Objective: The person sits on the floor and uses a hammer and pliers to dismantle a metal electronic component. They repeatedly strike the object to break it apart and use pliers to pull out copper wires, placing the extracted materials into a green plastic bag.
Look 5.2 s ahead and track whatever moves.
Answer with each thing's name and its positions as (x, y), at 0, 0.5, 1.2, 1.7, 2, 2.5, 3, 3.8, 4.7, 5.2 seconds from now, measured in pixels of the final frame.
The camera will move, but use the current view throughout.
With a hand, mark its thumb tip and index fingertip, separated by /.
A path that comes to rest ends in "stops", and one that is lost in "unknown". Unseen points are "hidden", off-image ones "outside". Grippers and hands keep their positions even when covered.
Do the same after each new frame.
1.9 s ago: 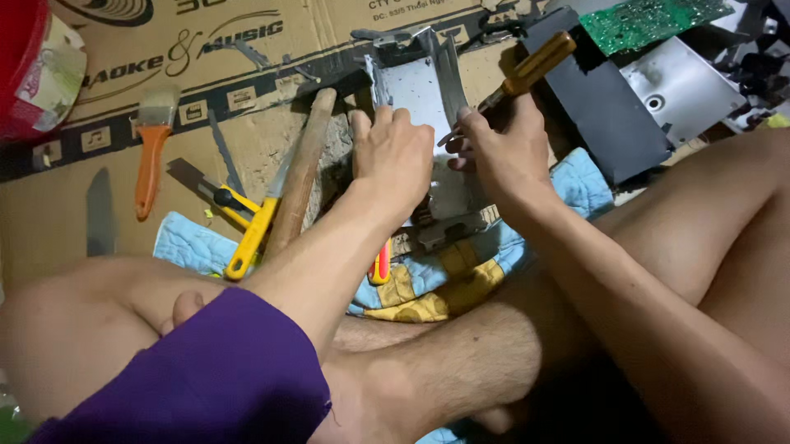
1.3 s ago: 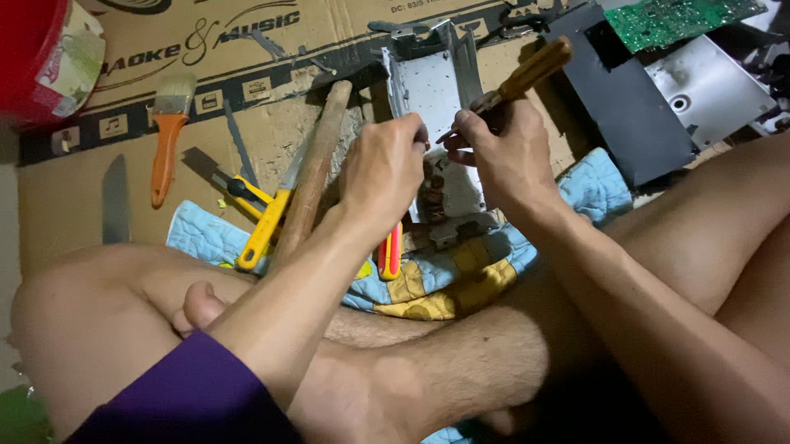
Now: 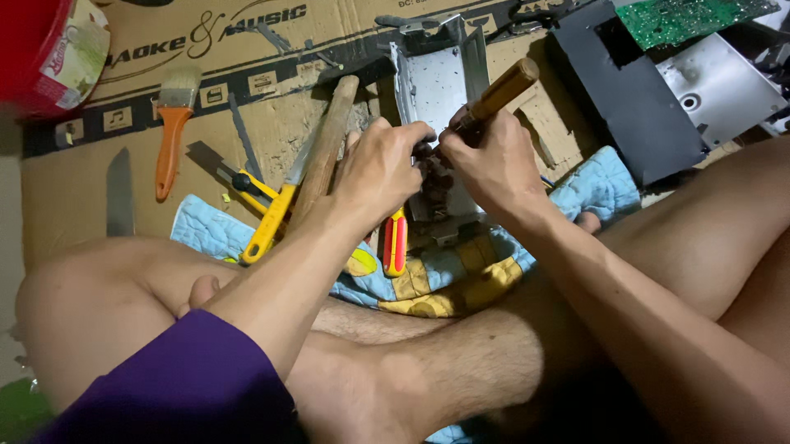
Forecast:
wooden-handled screwdriver: (479, 109) (471, 110) (452, 118) (478, 105) (513, 82) (468, 109) (467, 113) (447, 119) (443, 127) hidden
wooden-handled hammer: (327, 148) (327, 148) (327, 148) (327, 148) (327, 148) (327, 148) (327, 148) (327, 148) (323, 164) (372, 185)
left hand: (416, 173)/(426, 152) (410, 167)/(429, 142) (415, 165)/(422, 152) (414, 171)/(431, 153) (420, 176)/(423, 154) (417, 175)/(418, 163) (415, 174)/(417, 162) (414, 167)/(419, 158) (351, 164)/(341, 164) (396, 223)/(390, 263)
right hand: (452, 147)/(459, 145) (446, 145)/(456, 142) (444, 147)/(445, 133) (453, 131)/(462, 128) (482, 98)/(485, 104) (452, 144)/(463, 134) (455, 143)/(459, 129) (432, 146)/(442, 121) (424, 151)/(448, 136) (450, 167)/(445, 136)

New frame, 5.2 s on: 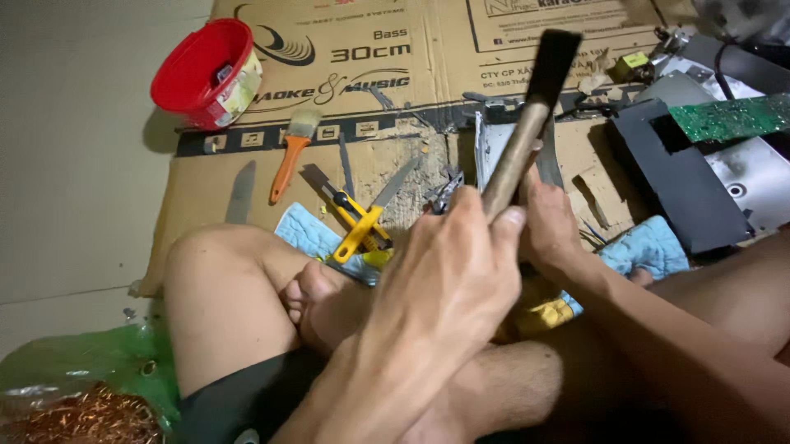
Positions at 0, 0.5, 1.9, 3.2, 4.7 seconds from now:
wooden-handled screwdriver: hidden hidden (576, 156) (542, 177) (542, 177)
wooden-handled hammer: (504, 185) (519, 196) (425, 192) (397, 198) (397, 198)
small copper wire coil: (502, 206) (502, 206) (502, 206) (491, 228) (484, 245)
left hand: (512, 214)/(498, 246) (519, 226)/(503, 249) (445, 184)/(426, 189) (498, 238)/(492, 234) (475, 243)/(482, 247)
right hand: (519, 210)/(518, 185) (521, 211)/(520, 204) (562, 176)/(559, 179) (502, 221)/(498, 226) (489, 237)/(480, 247)

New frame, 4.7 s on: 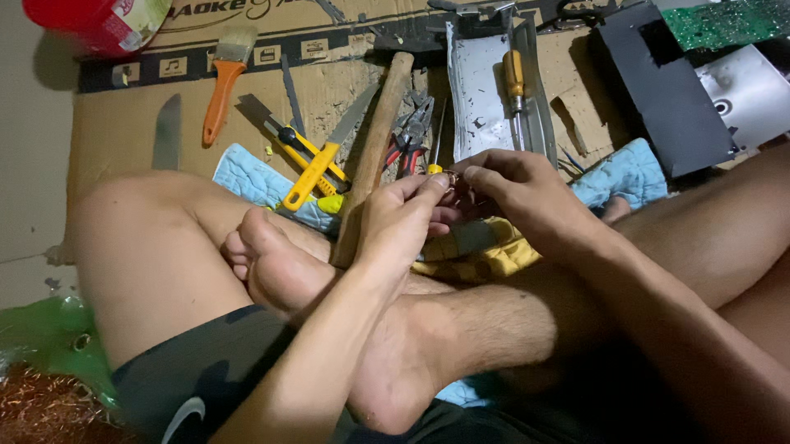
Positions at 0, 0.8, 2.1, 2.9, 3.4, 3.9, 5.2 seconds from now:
red and black pliers: (410, 139) (410, 139) (452, 147) (483, 172) (460, 153) (479, 145) (502, 165)
small copper wire coil: (453, 180) (451, 172) (509, 128) (519, 119) (472, 98) (497, 97) (533, 109)
left hand: (442, 178)/(451, 183) (452, 183)/(452, 182) (449, 208)/(433, 189) (476, 210)/(451, 190) (494, 183)/(479, 194) (500, 191)/(477, 193) (511, 207)/(486, 206)
right hand: (458, 169)/(448, 183) (455, 171)/(450, 170) (517, 127)/(511, 127) (521, 118)/(517, 118) (465, 173)/(447, 167) (439, 236)/(430, 206) (532, 118)/(523, 150)

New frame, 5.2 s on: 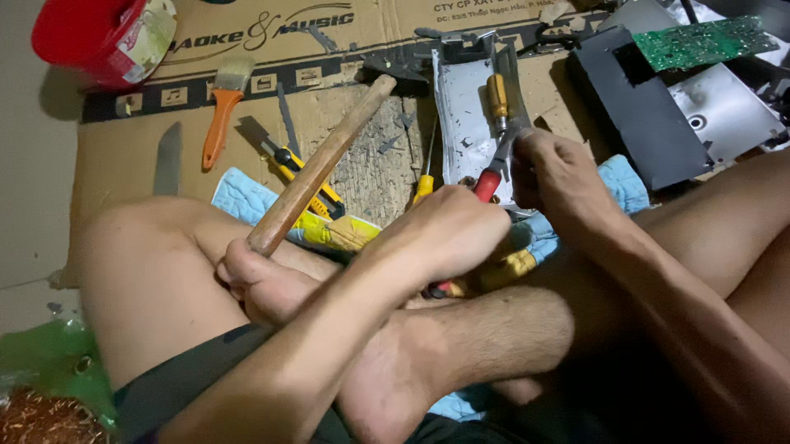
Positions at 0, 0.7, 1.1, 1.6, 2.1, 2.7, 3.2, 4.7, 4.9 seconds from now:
red and black pliers: (486, 185) (471, 193) (473, 202) (485, 178) (466, 194) (411, 160) (400, 136) (399, 153) (399, 153)
open silver metal casing: (476, 121) (476, 121) (476, 121) (476, 121) (476, 121) (476, 121) (476, 121) (507, 90) (497, 98)
small copper wire coil: (517, 131) (496, 128) (497, 138) (512, 137) (503, 137) (497, 145) (465, 144) (447, 137) (436, 144)
left hand: (494, 225)/(474, 223) (496, 228)/(483, 227) (515, 223)/(495, 227) (485, 225)/(465, 215) (468, 238)/(467, 242) (419, 191)/(393, 181) (414, 181)/(393, 160) (400, 185)/(403, 149) (405, 192)/(403, 155)
right hand: (516, 139)/(509, 169) (488, 141)/(464, 177) (456, 168)/(448, 191) (467, 156)/(440, 190) (500, 139)/(499, 142) (502, 145)/(491, 143) (465, 157)/(461, 147) (452, 143)/(452, 135) (437, 141)/(435, 136)

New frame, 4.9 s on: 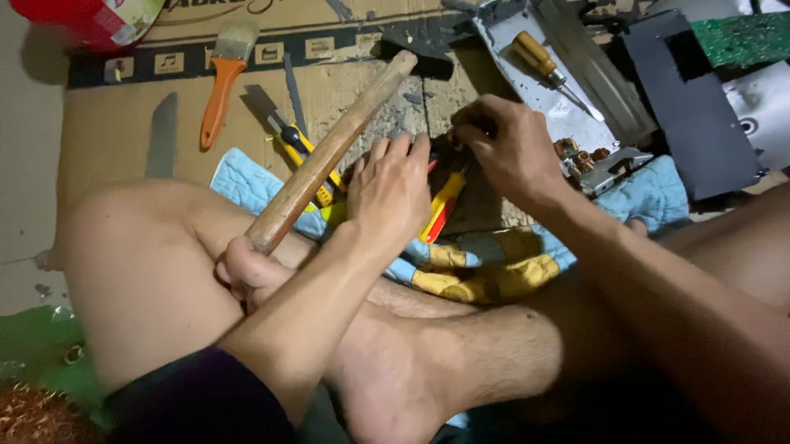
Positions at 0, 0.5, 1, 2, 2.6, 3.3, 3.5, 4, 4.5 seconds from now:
wooden-handled screwdriver: (553, 75) (553, 75) (553, 75) (553, 75) (553, 75) (573, 42) (558, 43) (510, 77) (491, 81)
red and yellow screwdriver: (453, 185) (453, 185) (485, 185) (517, 55) (438, 190) (437, 204) stops
left hand: (419, 186)/(420, 145) (430, 174)/(428, 161) (504, 215)/(470, 231) (364, 155)/(334, 139) (354, 162)/(335, 145) (348, 155)/(333, 141) (355, 154)/(334, 140) stops
right hand: (458, 132)/(457, 125) (468, 129)/(464, 120) (505, 185)/(486, 180) (515, 61)/(513, 65) (483, 214)/(469, 198) (586, 82)/(577, 80) (526, 55)/(537, 61) (481, 115)/(490, 101) (467, 118)/(476, 87)

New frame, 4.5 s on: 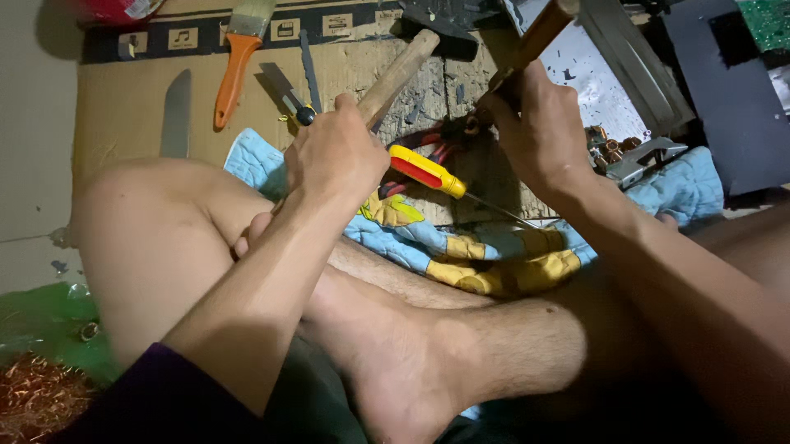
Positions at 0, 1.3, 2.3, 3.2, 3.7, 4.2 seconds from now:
wooden-handled screwdriver: (521, 62) (502, 60) (505, 66) (512, 67) (514, 65) (504, 68)
wooden-handled hammer: (360, 118) (436, 92) (415, 70) (421, 123) (426, 125) (440, 128)
left hand: (374, 139)/(351, 120) (444, 134)/(415, 155) (454, 96)/(407, 106) (429, 173)/(385, 189) (429, 180)/(386, 190) (444, 180)/(393, 195)
right hand: (493, 102)/(504, 68) (490, 107)/(505, 81) (492, 108)/(503, 77) (485, 106)/(506, 73) (484, 102)/(502, 39) (481, 105)/(503, 83)

